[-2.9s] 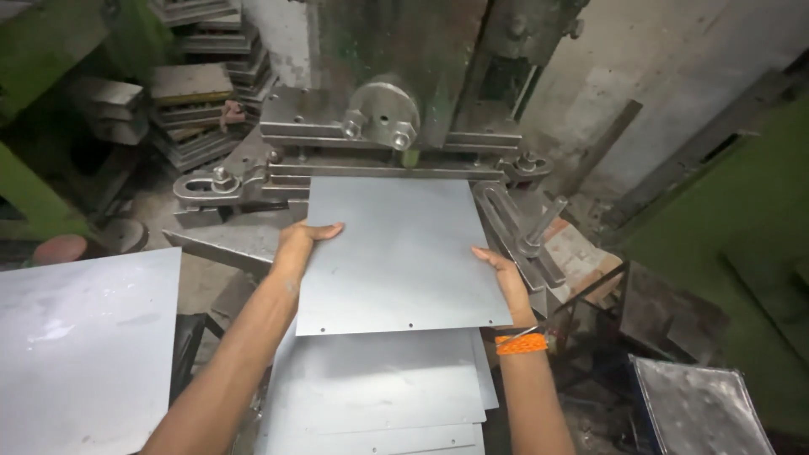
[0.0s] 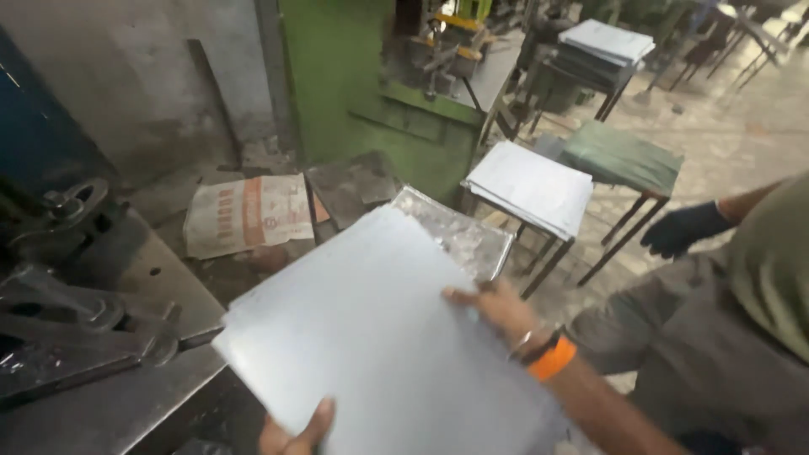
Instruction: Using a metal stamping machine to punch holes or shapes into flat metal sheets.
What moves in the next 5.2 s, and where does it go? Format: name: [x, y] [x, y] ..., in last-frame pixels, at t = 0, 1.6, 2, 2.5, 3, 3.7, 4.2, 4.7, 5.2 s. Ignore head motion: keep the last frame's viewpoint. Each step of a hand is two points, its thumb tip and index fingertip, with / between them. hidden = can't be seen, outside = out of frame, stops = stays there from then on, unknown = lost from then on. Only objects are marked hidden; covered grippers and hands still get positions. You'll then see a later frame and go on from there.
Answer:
stack of punched metal sheets: [386, 348] [327, 315] [327, 315] [327, 315] [327, 315] [327, 315] hidden hidden hidden
left hand: [324, 411]/[302, 391] outside unknown
right hand: [447, 292]/[475, 283] [254, 368]/[256, 381] outside outside outside [78, 381]/[54, 368] [118, 328]/[110, 331] [114, 323]/[109, 325] [125, 326]/[121, 327]

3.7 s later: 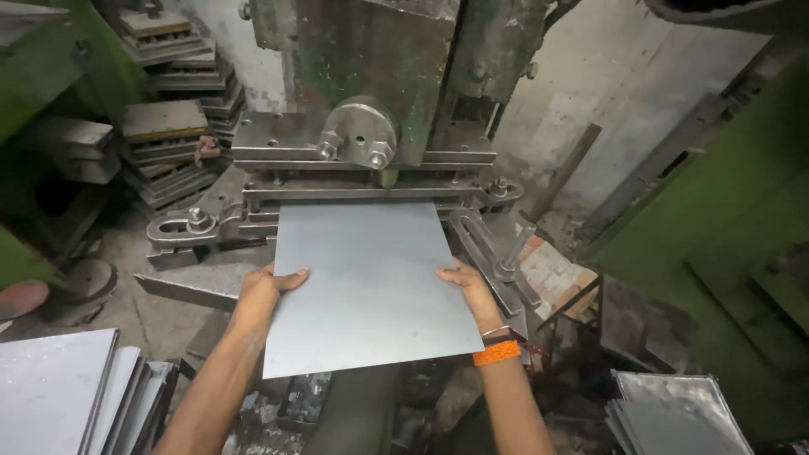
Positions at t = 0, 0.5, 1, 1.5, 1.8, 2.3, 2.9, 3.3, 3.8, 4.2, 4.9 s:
square metal sheet: [367, 284] [376, 281] [372, 279] [366, 282] [365, 286] [367, 290] [362, 359] [374, 295] [372, 277] [376, 278] [382, 271]
left hand: [305, 278]/[297, 265] [315, 280]/[303, 263] [313, 280]/[302, 264] [305, 283]/[295, 269] [302, 282]/[294, 268] [280, 288]/[305, 288] [306, 392]/[319, 348] [303, 301]/[313, 276] [313, 268]/[303, 250] [314, 267]/[305, 251] [326, 257]/[315, 251]
right hand: [440, 273]/[433, 255] [458, 265]/[451, 261] [458, 260]/[452, 258] [455, 266]/[450, 263] [455, 267]/[450, 263] [421, 289]/[436, 271] [372, 339]/[393, 273] [454, 300]/[446, 278] [460, 259]/[454, 258] [461, 264]/[456, 259] [453, 264]/[449, 257]

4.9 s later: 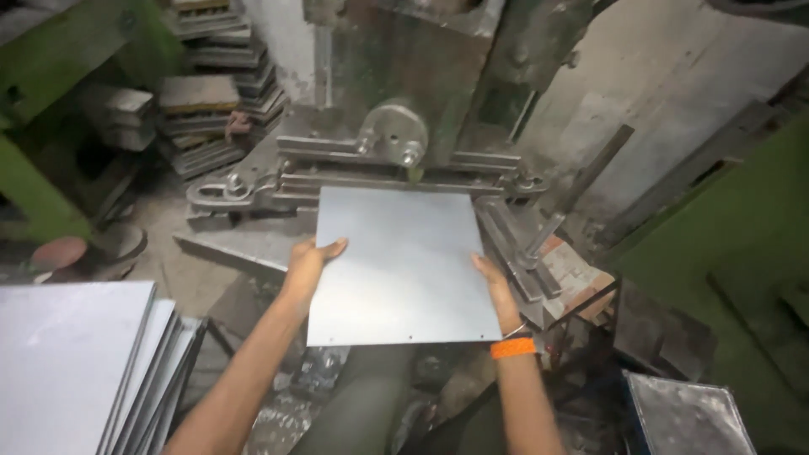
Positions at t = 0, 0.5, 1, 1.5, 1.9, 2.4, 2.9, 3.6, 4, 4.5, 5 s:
square metal sheet: [399, 263] [370, 371] [368, 356] [356, 342] stops
square metal sheet: [66, 367] [66, 367] [66, 367] [66, 367] [66, 367] [66, 367] outside outside outside outside outside
left hand: [346, 244]/[335, 237] [304, 384]/[308, 359] [291, 399]/[296, 381] [77, 311]/[74, 300] [92, 368]/[42, 343] [136, 342]/[109, 309] [167, 300]/[152, 274] [155, 291]/[152, 281] [135, 283]/[146, 282] [175, 292]/[144, 261] [155, 280]/[143, 275]
right hand: [472, 261]/[468, 254] [449, 383]/[449, 362] [449, 394]/[446, 400] [330, 346]/[324, 332] [158, 435]/[167, 410] outside outside outside outside outside [120, 452]/[126, 452]

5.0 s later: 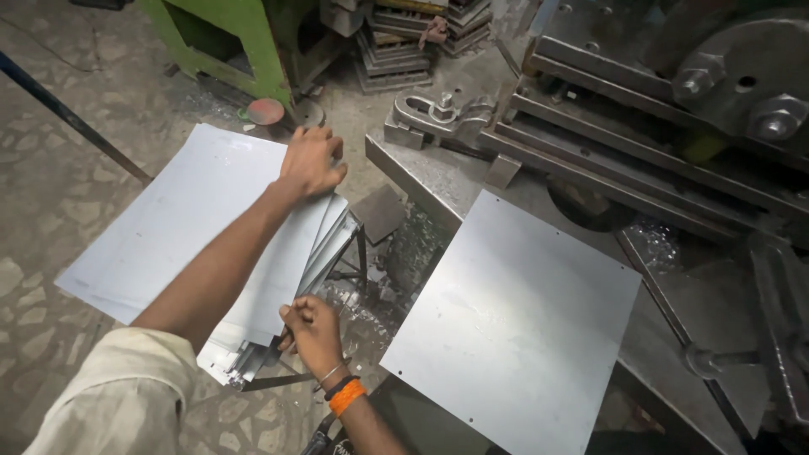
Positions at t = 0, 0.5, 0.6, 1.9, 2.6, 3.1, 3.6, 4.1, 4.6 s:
square metal sheet: [209, 230] [214, 230] [220, 228] [429, 304] [606, 265] [607, 253] [610, 257] [600, 261] [502, 341]
left hand: [341, 168]/[333, 158] [344, 159]/[340, 157] [343, 156]/[339, 152] [349, 259]/[328, 245] [544, 233]/[528, 213] [551, 230]/[535, 209] [564, 233]/[543, 209] [546, 221]/[533, 206] [429, 271]/[473, 283]
right hand: [284, 312]/[287, 314] [290, 307]/[293, 311] [289, 308]/[294, 312] [532, 370]/[543, 318] [702, 317]/[692, 299] [704, 305]/[704, 286] [706, 306]/[695, 286] [701, 300]/[697, 284] [606, 306]/[607, 259]

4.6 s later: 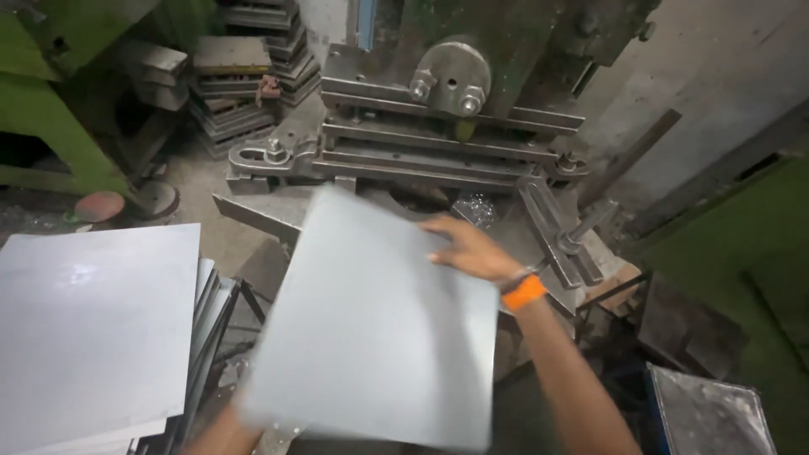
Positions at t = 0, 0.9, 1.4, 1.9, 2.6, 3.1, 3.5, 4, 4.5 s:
square metal sheet: [377, 322] [427, 229] [426, 225] [425, 234] [419, 263] [387, 369] stops
square metal sheet: [95, 329] [95, 329] [95, 329] [95, 329] [42, 335] [62, 304] [378, 290] [430, 238] [429, 239]
left hand: [299, 288]/[344, 286] [371, 213]/[362, 195] [372, 210]/[362, 192] [371, 212]/[360, 192] [107, 259]/[35, 249] outside [280, 249]/[289, 237] [373, 228]/[363, 210] [376, 228]/[367, 212]
right hand: [431, 262]/[422, 228] [507, 232]/[500, 229] [501, 245]/[495, 225] [509, 252]/[492, 238] [499, 275]/[491, 270] [449, 306]/[457, 285] [460, 316]/[466, 282] [509, 243]/[505, 232] [510, 266]/[506, 248]

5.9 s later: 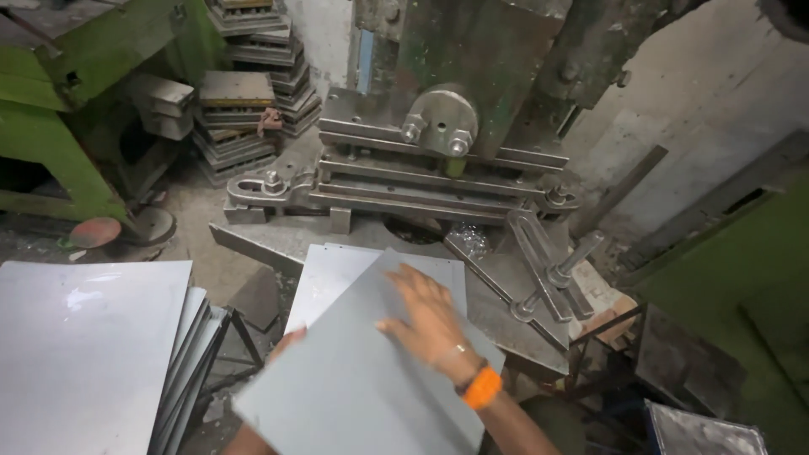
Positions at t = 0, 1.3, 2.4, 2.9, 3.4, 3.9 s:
square metal sheet: [373, 373] [428, 268] [377, 344] [386, 346] stops
square metal sheet: [82, 356] [82, 356] [82, 356] [82, 356] outside outside
left hand: [292, 392]/[300, 385] [372, 255]/[361, 240] [324, 312]/[271, 260] [90, 264]/[15, 243] [162, 360]/[111, 332] [199, 279]/[169, 252]
right hand: [384, 328]/[384, 271] [497, 296]/[495, 275] [432, 351]/[487, 300] [304, 346]/[320, 294] [161, 443]/[152, 426] [159, 422]/[159, 434]

